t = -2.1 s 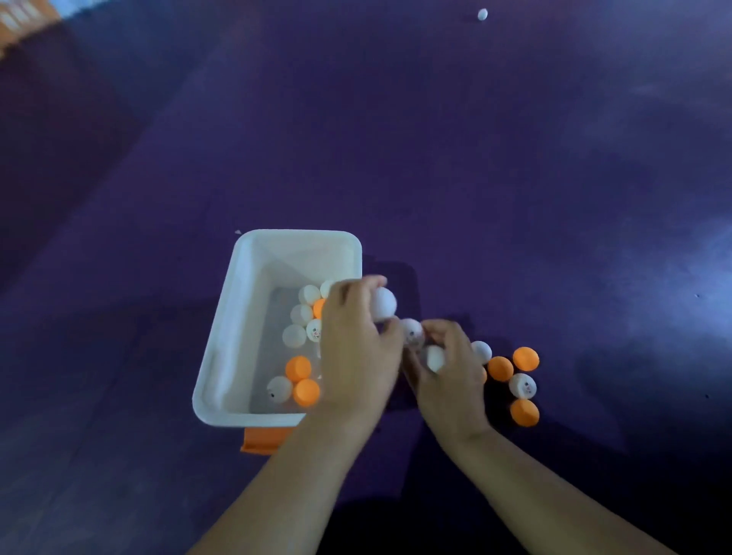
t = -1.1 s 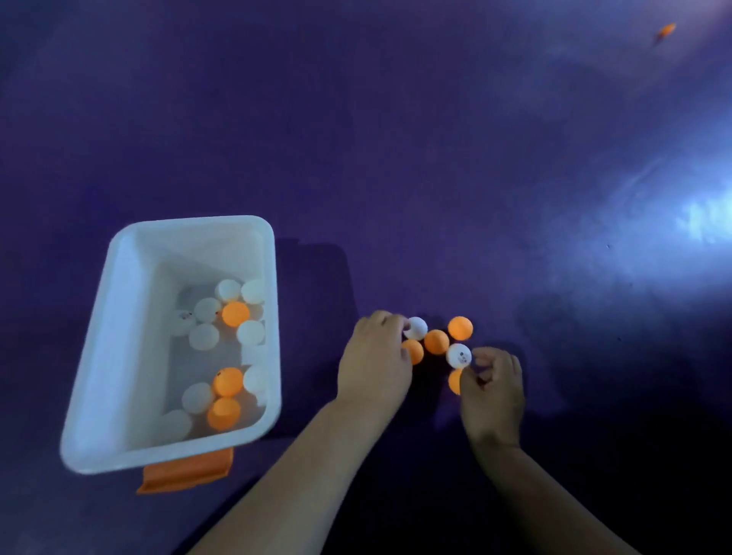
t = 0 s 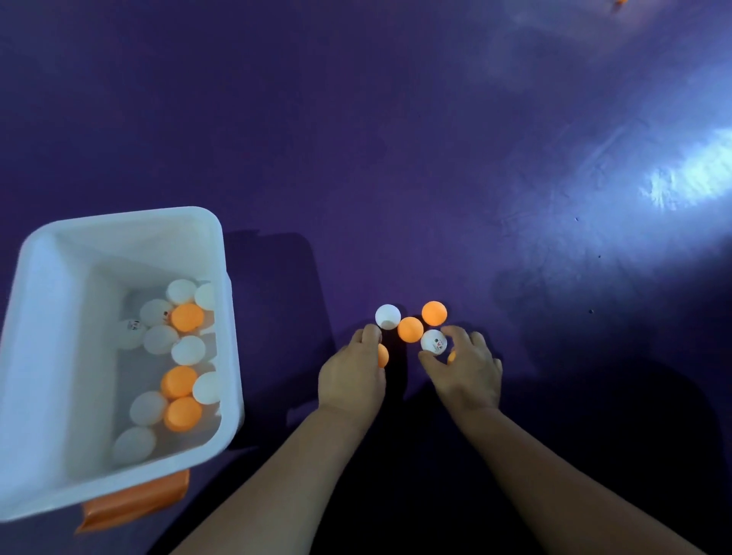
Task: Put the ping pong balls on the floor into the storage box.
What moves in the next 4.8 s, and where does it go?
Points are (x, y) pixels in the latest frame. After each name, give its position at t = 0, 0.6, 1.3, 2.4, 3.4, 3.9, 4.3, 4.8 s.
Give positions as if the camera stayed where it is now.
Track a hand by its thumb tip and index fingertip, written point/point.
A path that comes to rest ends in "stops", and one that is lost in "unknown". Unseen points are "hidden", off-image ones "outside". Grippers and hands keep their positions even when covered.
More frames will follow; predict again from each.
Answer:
white storage box with orange latches: (118, 360) (118, 360) (118, 360) (118, 360) (118, 360) (130, 330) outside hidden
orange ping pong ball: (381, 355) (171, 239) hidden hidden hidden hidden hidden hidden
orange ping pong ball: (453, 357) (236, 308) hidden hidden hidden hidden hidden hidden
white ping pong ball: (433, 342) (244, 256) hidden hidden hidden hidden hidden hidden
orange ping pong ball: (411, 330) (411, 330) hidden (440, 341) hidden hidden hidden hidden
orange ping pong ball: (433, 314) (433, 314) hidden (422, 333) hidden hidden hidden hidden
left hand: (377, 355)/(374, 330) (196, 214)/(201, 243) (282, 250)/(289, 235) (374, 335)/(385, 315) (26, 265)/(32, 237) (15, 362)/outside outside unknown
right hand: (424, 346)/(443, 328) (236, 263)/(243, 259) (401, 303)/(388, 286) (409, 339)/(425, 329) (187, 290)/(183, 251) (206, 295)/(211, 236) (120, 121)/(164, 83) unknown

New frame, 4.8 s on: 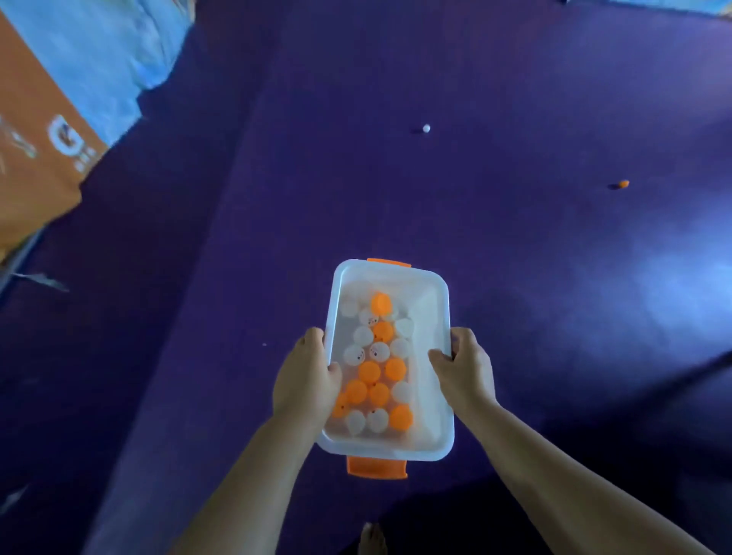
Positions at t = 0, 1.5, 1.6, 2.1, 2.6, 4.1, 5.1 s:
white storage box with orange latches: (387, 360) (533, 16) (530, 10) outside outside (468, 114) (569, 39)
white ping pong ball: (426, 128) (426, 128) (426, 128) (426, 128) hidden (449, 100) hidden
left hand: (326, 355)/(325, 343) (494, 4)/outside outside outside outside (453, 97)/(449, 96) (557, 27)/(552, 22)
right hand: (435, 349)/(443, 338) (565, 26)/(576, 22) (560, 18)/(569, 17) outside outside (480, 109)/(480, 109) (585, 43)/(584, 45)

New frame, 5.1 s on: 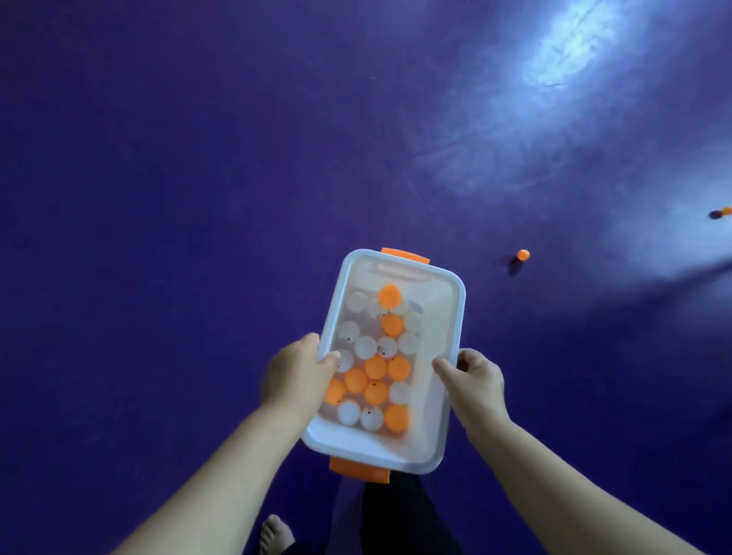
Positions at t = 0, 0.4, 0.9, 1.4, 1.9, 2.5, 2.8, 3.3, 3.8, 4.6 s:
white storage box with orange latches: (388, 360) (535, 286) (568, 191) (530, 189) (502, 217) (536, 194) (622, 143) outside outside outside
orange ping pong ball: (523, 255) (523, 255) (523, 255) (523, 255) (523, 254) (565, 202) (594, 149) outside outside outside
left hand: (331, 347)/(312, 366) (482, 266)/(474, 267) (527, 174)/(523, 174) (502, 177)/(498, 178) (482, 213)/(479, 212) (515, 189)/(512, 188) (594, 134)/(591, 133) outside outside outside
right hand: (438, 361)/(439, 367) (581, 289)/(583, 296) (607, 201)/(608, 205) (566, 200)/(560, 209) (526, 244)/(530, 241) (577, 184)/(570, 192) (650, 144)/(651, 141) outside outside outside

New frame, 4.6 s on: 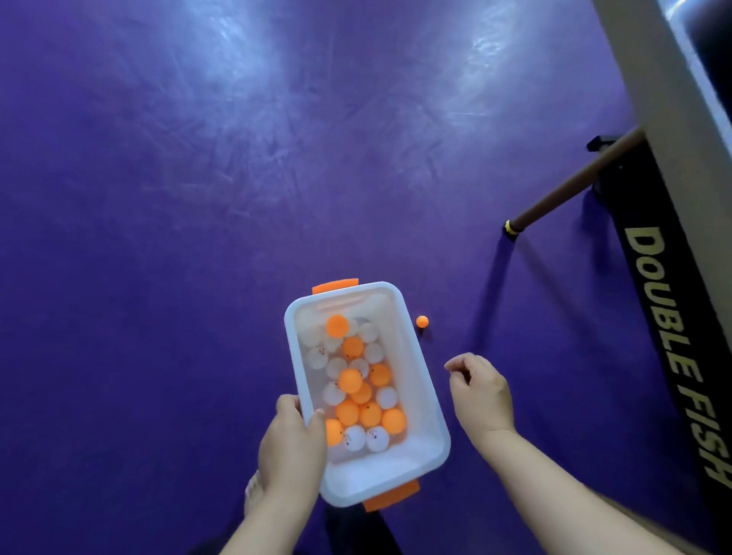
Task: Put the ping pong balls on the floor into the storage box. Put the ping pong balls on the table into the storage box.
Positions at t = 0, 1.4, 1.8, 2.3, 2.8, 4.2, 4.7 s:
white storage box with orange latches: (366, 391) (362, 311) (391, 272) (450, 215) outside (614, 116) outside
orange ping pong ball: (350, 380) (353, 306) (378, 263) (428, 197) (689, 181) (522, 115) outside
orange ping pong ball: (422, 322) (414, 319) (396, 263) (462, 196) outside (633, 146) outside
left hand: (313, 405)/(308, 412) (338, 315)/(333, 316) (358, 272)/(350, 273) (383, 187)/(374, 195) (617, 113)/(587, 111) (460, 14)/(422, 5) outside
right hand: (461, 371)/(446, 368) (418, 306)/(417, 313) (438, 249)/(439, 247) (513, 205)/(522, 198) outside outside outside

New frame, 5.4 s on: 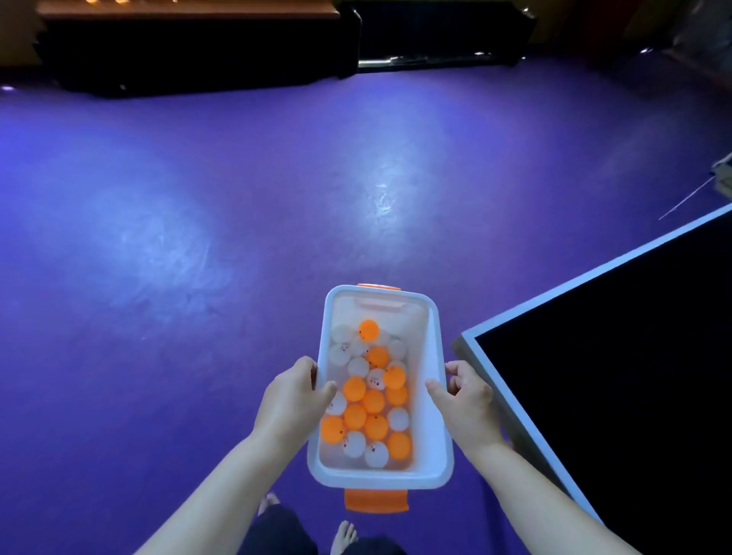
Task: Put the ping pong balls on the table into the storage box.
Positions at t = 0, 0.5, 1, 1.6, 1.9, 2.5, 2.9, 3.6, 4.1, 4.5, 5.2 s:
white storage box with orange latches: (381, 387) (400, 253) (457, 196) (559, 161) (599, 151) (710, 182) outside outside outside outside outside
orange ping pong ball: (353, 389) (380, 233) (447, 170) (557, 133) (599, 122) (720, 152) outside outside outside outside hidden
orange ping pong ball: (395, 377) (410, 230) (473, 173) (580, 138) (620, 127) outside outside outside outside outside hidden
left hand: (329, 376)/(318, 385) (365, 221)/(354, 224) (434, 156)/(424, 155) (545, 121)/(538, 117) (595, 109)/(588, 105) (718, 141)/(712, 136) outside outside outside outside outside
right hand: (429, 381)/(438, 382) (436, 241)/(443, 242) (490, 188)/(497, 189) (593, 150)/(601, 153) (628, 144)/(633, 147) outside outside outside outside outside outside

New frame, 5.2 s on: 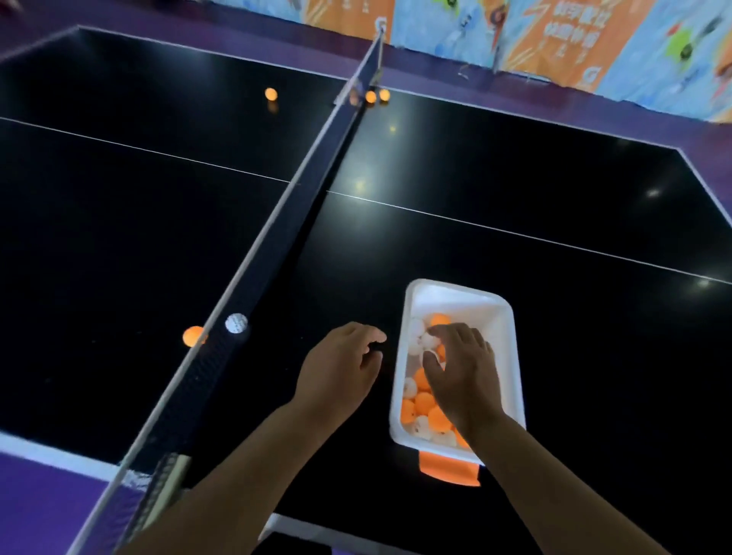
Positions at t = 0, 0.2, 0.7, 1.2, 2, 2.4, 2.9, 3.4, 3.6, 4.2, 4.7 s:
white storage box with orange latches: (456, 368) (456, 368) (456, 368) (456, 368) (456, 368) (456, 368) (455, 374) (401, 371) (313, 368) outside outside
orange ping pong ball: (194, 336) (194, 336) (184, 335) (174, 334) (242, 296) (409, 333) (440, 412) (373, 418) (270, 432) outside outside
white ping pong ball: (236, 324) (236, 324) (236, 324) (224, 327) (273, 278) (449, 340) (464, 389) (404, 389) (307, 394) outside outside
left hand: (380, 346)/(385, 328) (296, 318)/(303, 301) (165, 313)/(179, 297) (158, 346)/(177, 317) (235, 312)/(238, 283) (412, 345)/(412, 314) (432, 366)/(434, 333) (343, 370)/(342, 329) (204, 387)/(208, 332) outside outside
right hand: (429, 353)/(430, 335) (347, 330)/(346, 319) (165, 289)/(161, 275) (214, 321)/(204, 307) (249, 286)/(246, 259) (427, 351)/(442, 324) (497, 398)/(498, 369) (449, 390)/(441, 366) (358, 387)/(350, 355) outside outside

